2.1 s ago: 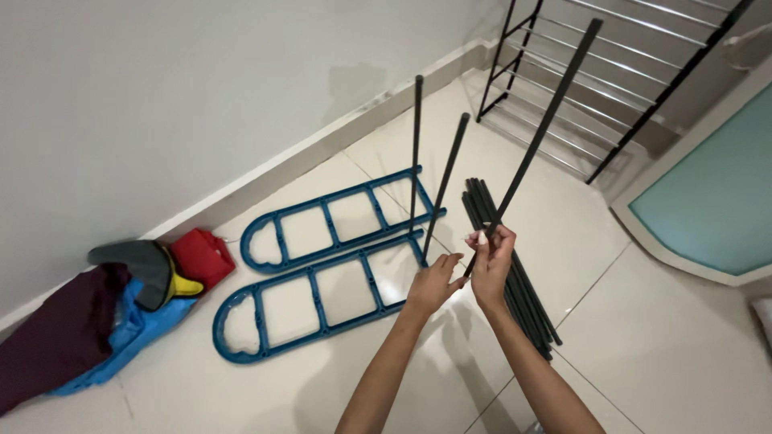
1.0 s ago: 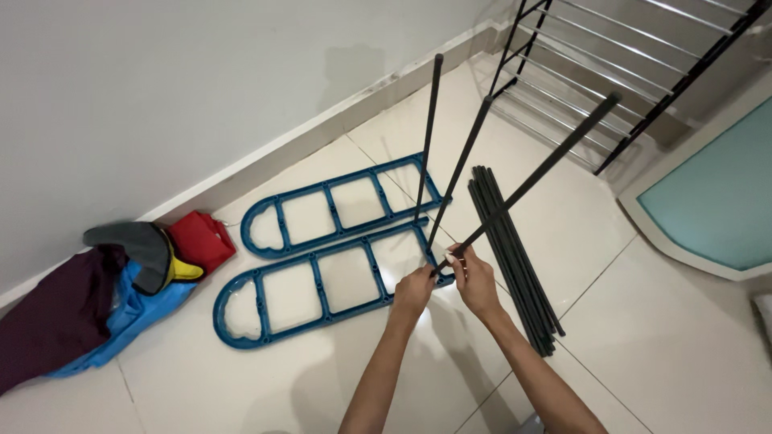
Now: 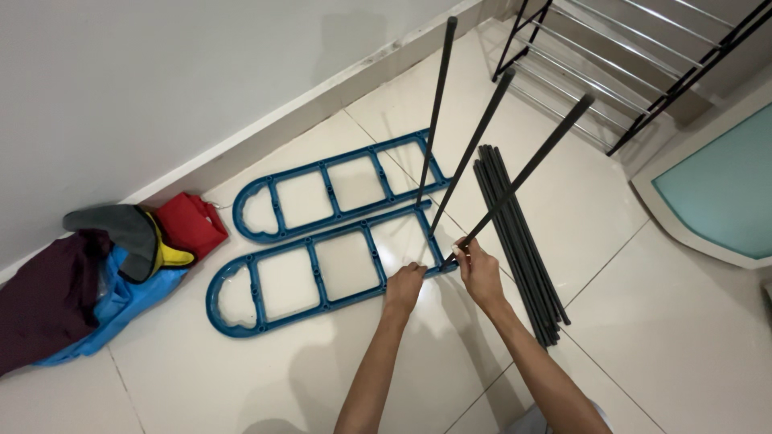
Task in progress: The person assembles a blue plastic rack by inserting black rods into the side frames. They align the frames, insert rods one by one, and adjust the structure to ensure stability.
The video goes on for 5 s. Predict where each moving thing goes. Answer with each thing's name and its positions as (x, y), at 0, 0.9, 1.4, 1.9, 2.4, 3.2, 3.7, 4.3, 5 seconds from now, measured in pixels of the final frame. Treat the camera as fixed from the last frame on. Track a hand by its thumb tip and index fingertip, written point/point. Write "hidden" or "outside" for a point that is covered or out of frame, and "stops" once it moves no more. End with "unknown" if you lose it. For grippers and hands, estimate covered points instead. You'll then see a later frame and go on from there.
black rod: (515, 184) (494, 197) (494, 193) (487, 190) (490, 192) (492, 194) (491, 195) (494, 192) (535, 187)
black rod: (468, 154) (468, 154) (468, 154) (468, 154) (468, 154) (468, 154) (468, 154) (468, 154) (502, 146)
black rod: (435, 112) (435, 112) (435, 112) (435, 112) (435, 112) (435, 112) (435, 112) (435, 112) (462, 110)
left hand: (415, 278)/(423, 270) (414, 277)/(424, 270) (448, 270)/(445, 255) (461, 249)/(459, 242) (459, 250)/(457, 242) (458, 253)/(455, 248) (422, 285)/(419, 269) (398, 283)/(405, 273) (396, 285)/(407, 267)
right hand: (457, 248)/(460, 242) (452, 253)/(455, 246) (454, 253)/(458, 242) (467, 229)/(470, 223) (467, 229)/(471, 225) (468, 230)/(472, 225) (466, 228)/(469, 223) (454, 242)/(458, 241) (468, 237)/(467, 237)

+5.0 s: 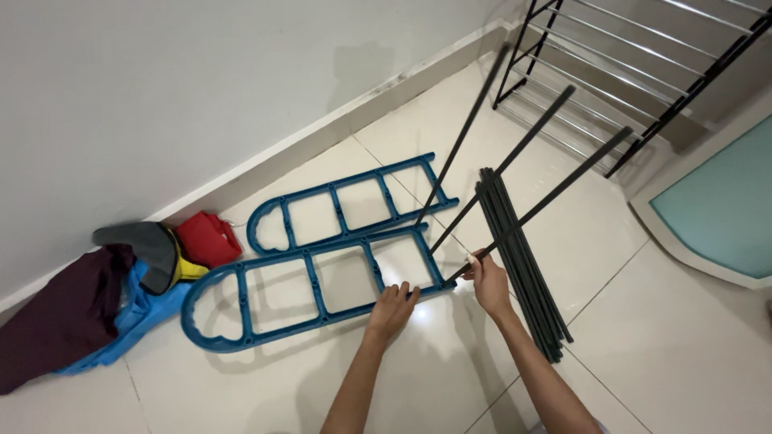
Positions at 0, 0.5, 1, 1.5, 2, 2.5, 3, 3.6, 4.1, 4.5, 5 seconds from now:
blue plastic side frame: (315, 286) (300, 239) (269, 226) (248, 224) (241, 245) (246, 246) (241, 243) stops
blue plastic side frame: (338, 210) (338, 210) (338, 210) (338, 210) (338, 210) (338, 210) (338, 210) (335, 211) (349, 189) (377, 141) (412, 140)
black rod: (537, 209) (539, 236) (498, 242) (424, 299) (413, 309) (407, 307) (397, 305) stops
black rod: (499, 170) (519, 203) (478, 216) (414, 272) (397, 282) (393, 275) stops
black rod: (461, 137) (502, 163) (461, 185) (403, 243) (386, 252) (380, 250) (379, 240) stops
left hand: (403, 304)/(414, 287) (386, 287)/(393, 282) (357, 285)/(358, 289) (313, 305)/(315, 300) (299, 320)/(301, 319) (310, 303)/(310, 306) (337, 248)/(335, 241) (347, 231)/(349, 221) (352, 214)/(353, 207) (368, 183)/(370, 180) (374, 192)/(372, 196)
right hand: (472, 257)/(471, 257) (466, 267)/(464, 279) (453, 276)/(457, 263) (409, 311)/(405, 283) (409, 316)/(403, 294) (398, 306)/(393, 284) (404, 248)/(399, 231) (413, 224)/(403, 206) (425, 227)/(420, 218) (422, 229)/(425, 215) (455, 175)/(491, 140)

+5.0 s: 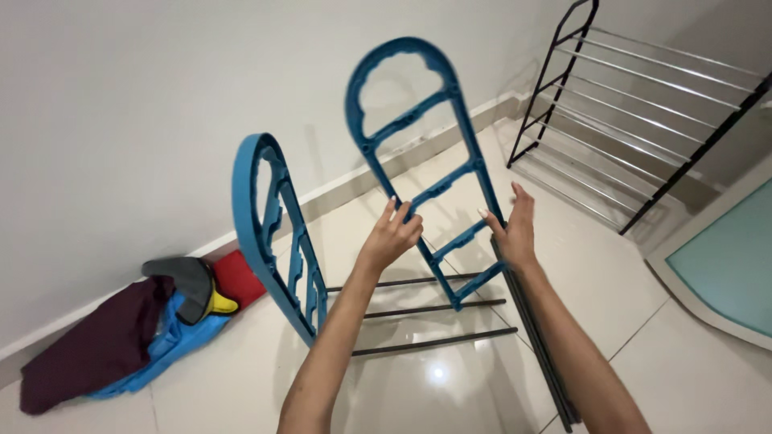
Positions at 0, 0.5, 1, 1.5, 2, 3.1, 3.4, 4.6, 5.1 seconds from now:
blue plastic side frame: (296, 259) (296, 259) (296, 259) (296, 259) (296, 259) (255, 278) (257, 286) (264, 292) (264, 292)
blue plastic side frame: (439, 188) (475, 175) (511, 159) (510, 156) (548, 172) (571, 216) (576, 215) (566, 217) (573, 223)
black rod: (420, 345) (420, 345) (420, 345) (420, 345) (420, 345) (405, 337) (413, 338) stops
left hand: (412, 225)/(410, 229) (419, 220)/(424, 215) (434, 230)/(429, 219) (433, 226)/(431, 213) (465, 232)/(452, 210) (427, 336)/(418, 326) (433, 342)/(425, 332) (506, 280)/(530, 258) (467, 297)/(475, 271)
right hand: (483, 212)/(515, 184) (514, 209)/(510, 211) (535, 211)/(531, 206) (503, 277)/(492, 261) (518, 277)/(520, 273) (531, 291)/(540, 287) (533, 291)/(541, 286) (528, 269)/(527, 264) (511, 241)/(516, 241)

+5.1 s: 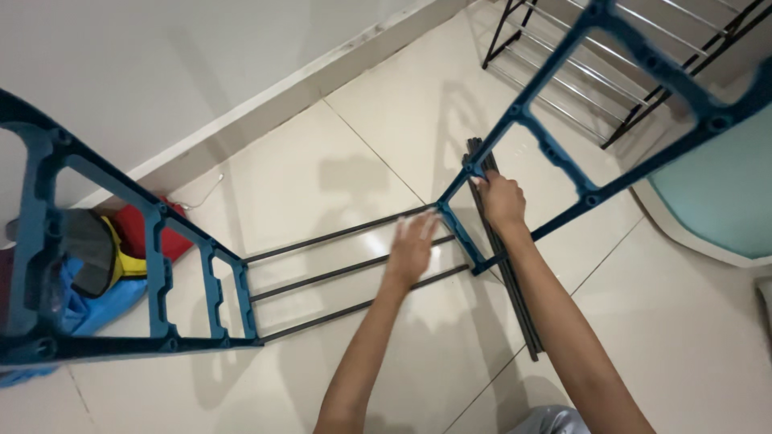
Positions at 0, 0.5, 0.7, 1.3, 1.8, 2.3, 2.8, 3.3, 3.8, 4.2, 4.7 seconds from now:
blue plastic side frame: (157, 277) (156, 285) (141, 299) (135, 310) (135, 310) (135, 310) (128, 309) (178, 402) (106, 270) (124, 327) (141, 311)
blue plastic side frame: (554, 152) (590, 165) (588, 163) (583, 168) (582, 169) (576, 170) (566, 179) (550, 183) (535, 188) (537, 187) (540, 198)
black rod: (367, 304) (361, 310) (364, 320) (364, 324) (364, 324) (364, 324) (363, 322) (364, 323) (354, 322) (362, 325) (368, 327)
black rod: (353, 268) (350, 273) (353, 283) (353, 288) (353, 288) (353, 288) (351, 285) (346, 285) (346, 284) (352, 286) (359, 288)
black rod: (341, 233) (340, 238) (343, 246) (345, 246) (345, 247) (344, 246) (342, 245) (333, 247) (335, 243) (341, 245) (348, 248)
left hand: (427, 247)/(436, 217) (381, 239)/(391, 220) (383, 242)/(386, 234) (382, 241)/(387, 234) (385, 241)/(387, 232) (380, 241)/(386, 231) (378, 238)/(386, 225) (384, 236)/(390, 226) (382, 235)/(390, 226) (392, 235)/(403, 224) (408, 232)/(417, 225)
right hand: (479, 180)/(484, 179) (496, 181)/(502, 190) (499, 184)/(507, 194) (498, 189)/(505, 197) (497, 190)/(504, 195) (494, 192)/(503, 198) (485, 193)/(495, 201) (472, 194)/(483, 208) (463, 196)/(478, 208) (468, 196)/(479, 202) (463, 190)/(477, 203)

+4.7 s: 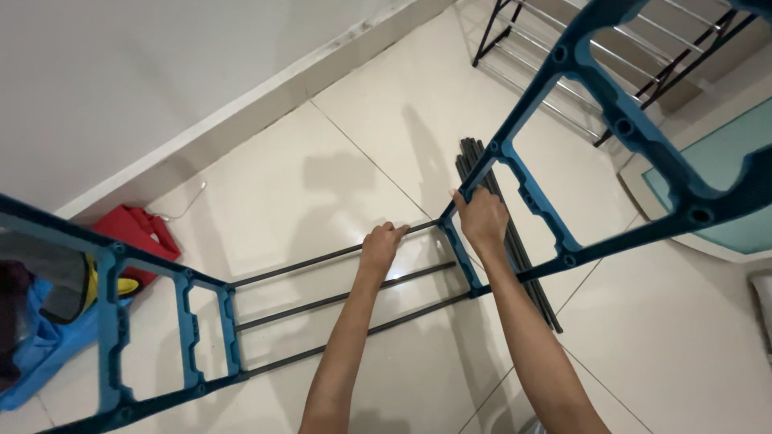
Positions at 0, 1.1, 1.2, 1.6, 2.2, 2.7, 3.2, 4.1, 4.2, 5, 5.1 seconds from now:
blue plastic side frame: (113, 332) (96, 324) (117, 332) stops
blue plastic side frame: (531, 199) (529, 198) (533, 194) (525, 200) (531, 196) (536, 194) (525, 202) (540, 197) (542, 197) (548, 191) (541, 193)
left hand: (398, 235)/(407, 227) (396, 233)/(405, 225) (398, 234)/(403, 223) (414, 268)/(412, 248) (412, 273)/(417, 261) (412, 274)/(424, 258) (409, 272)/(424, 257) (412, 276)/(427, 261) stops
right hand: (452, 192)/(467, 205) (450, 191)/(465, 199) (453, 192)/(467, 198) (453, 220)/(481, 188) (463, 266)/(467, 239) (467, 272)/(472, 243) (474, 282)/(471, 257) (472, 277)/(473, 251) (471, 276)/(474, 250) stops

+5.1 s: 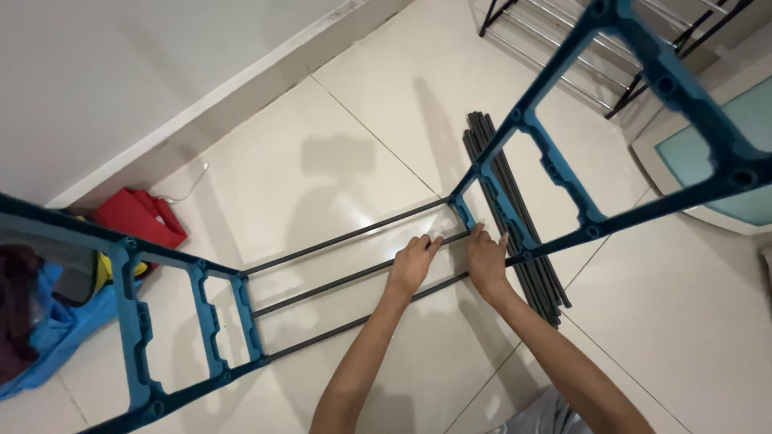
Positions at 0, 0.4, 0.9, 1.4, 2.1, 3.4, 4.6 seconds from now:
blue plastic side frame: (555, 169) (572, 164) (578, 164) (573, 166) (566, 168) (545, 166) (504, 133)
black rod: (374, 316) (374, 316) (374, 316) (374, 316) (374, 316) (374, 316) (389, 306)
left hand: (426, 254)/(439, 237) (425, 256)/(438, 238) (426, 255)/(441, 239) (426, 255)/(441, 240) (429, 256)/(440, 240) (451, 271)/(459, 254) (453, 255)/(465, 239)
right hand: (481, 251)/(482, 223) (485, 252)/(482, 224) (488, 252)/(485, 225) (487, 253)/(485, 226) (484, 252)/(485, 228) (472, 301)/(466, 283) (482, 245)/(486, 230)

